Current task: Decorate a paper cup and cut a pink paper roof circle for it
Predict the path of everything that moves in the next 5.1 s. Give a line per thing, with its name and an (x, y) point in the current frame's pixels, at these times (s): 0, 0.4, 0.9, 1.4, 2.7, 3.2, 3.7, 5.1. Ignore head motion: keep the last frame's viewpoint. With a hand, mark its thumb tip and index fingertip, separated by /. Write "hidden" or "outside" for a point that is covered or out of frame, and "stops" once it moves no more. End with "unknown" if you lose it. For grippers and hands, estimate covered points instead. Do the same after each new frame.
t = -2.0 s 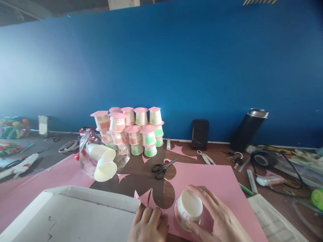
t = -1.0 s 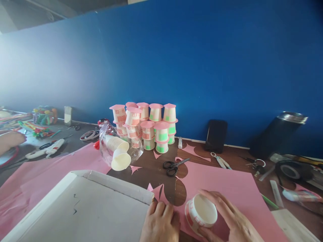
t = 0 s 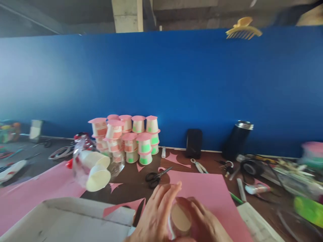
decorated white paper cup: (180, 218) (180, 217) (181, 220) (181, 219) (182, 224) (177, 209) (182, 241) (173, 224)
white marker with pink end: (242, 190) (242, 190) (242, 190) (241, 186) (225, 173) (224, 188) (221, 212) (233, 186)
pink marker cap: hidden hidden hidden hidden (215, 192) (187, 222) (189, 217) (152, 184)
left hand: (192, 231)/(181, 183) (188, 220)/(184, 192) (180, 223)/(186, 206) (182, 224)/(186, 205) outside/(187, 200) (185, 223)/(189, 216) (186, 219)/(186, 216) (151, 184)/(151, 189)
right hand: (184, 231)/(178, 202) (185, 230)/(181, 192) (210, 195)/(205, 182) (240, 187)/(249, 196) (224, 176)/(220, 186) unknown

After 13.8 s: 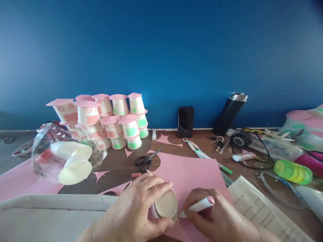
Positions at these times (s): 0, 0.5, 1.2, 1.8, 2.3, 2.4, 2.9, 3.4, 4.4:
white marker with pink end: (198, 206) (196, 201) (195, 194) (192, 188) (190, 185) (190, 185) (188, 185) (188, 182) (192, 184)
left hand: (166, 219)/(174, 186) (168, 217)/(175, 186) (166, 216)/(174, 186) (166, 213)/(173, 186) (164, 214)/(174, 186) (164, 215)/(174, 187) (168, 219)/(174, 187) (170, 220)/(175, 186) (174, 221)/(175, 185)
right hand: (192, 211)/(187, 216) (191, 204)/(187, 209) (191, 198)/(186, 203) (189, 191)/(184, 197) (187, 188)/(183, 195) (185, 189)/(182, 194) (182, 188)/(177, 191) (178, 186)/(176, 190) (179, 185)/(178, 186)

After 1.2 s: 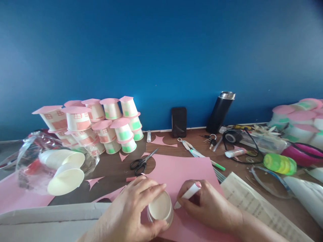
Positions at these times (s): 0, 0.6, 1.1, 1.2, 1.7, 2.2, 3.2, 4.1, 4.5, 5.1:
white marker with pink end: (189, 194) (185, 188) (184, 185) (183, 185) (182, 185) (182, 182) (186, 184) (176, 176) (170, 174) (164, 172)
left hand: (161, 218)/(167, 188) (160, 216)/(167, 187) (159, 217)/(167, 188) (159, 217)/(167, 188) (162, 221)/(168, 188) (164, 222)/(168, 187) (167, 223)/(168, 186) (165, 217)/(169, 185) stops
right hand: (185, 198)/(181, 203) (183, 191)/(178, 197) (180, 188)/(177, 195) (179, 189)/(176, 195) (176, 188)/(172, 192) (173, 187)/(171, 191) (173, 186)/(173, 187) (168, 183)/(167, 189) (164, 183)/(166, 190) (160, 184)/(168, 185)

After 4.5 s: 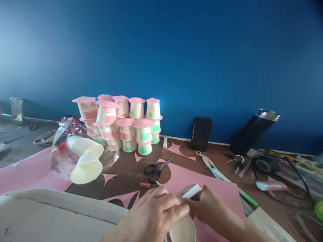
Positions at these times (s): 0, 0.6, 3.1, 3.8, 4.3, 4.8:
decorated white paper cup: (182, 230) (182, 230) (181, 240) (181, 235) stops
white marker with pink end: (191, 193) (185, 189) outside outside outside outside
left hand: outside/(192, 209) outside/(193, 209) outside/(190, 215) stops
right hand: (183, 202)/(186, 212) (180, 202)/(191, 208) outside outside outside outside

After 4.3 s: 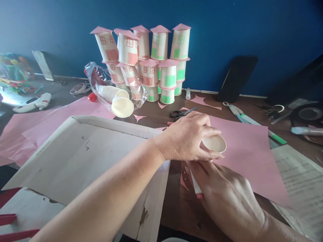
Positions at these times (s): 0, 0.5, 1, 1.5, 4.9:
white marker with pink end: (195, 182) (194, 180) (194, 180) (196, 188) (265, 140)
right hand: (212, 179)/(189, 162) (214, 184)/(190, 168) (213, 184)/(190, 170) (216, 194)/(193, 177) (252, 142)/(245, 126)

